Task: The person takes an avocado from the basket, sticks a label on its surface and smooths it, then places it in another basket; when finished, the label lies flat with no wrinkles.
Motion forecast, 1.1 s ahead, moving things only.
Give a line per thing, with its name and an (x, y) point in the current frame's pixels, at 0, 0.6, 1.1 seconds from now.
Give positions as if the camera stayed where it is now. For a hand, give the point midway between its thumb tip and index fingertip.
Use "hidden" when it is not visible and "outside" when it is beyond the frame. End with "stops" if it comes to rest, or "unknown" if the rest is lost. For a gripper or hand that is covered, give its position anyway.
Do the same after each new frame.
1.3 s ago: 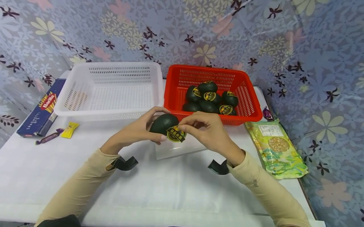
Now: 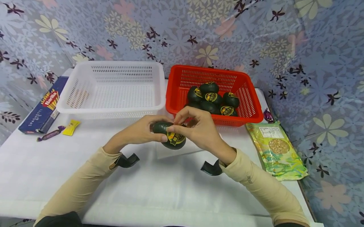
round yellow and black sticker label: (176, 138) (174, 145) (172, 146)
left hand: (178, 132) (177, 136) (177, 140)

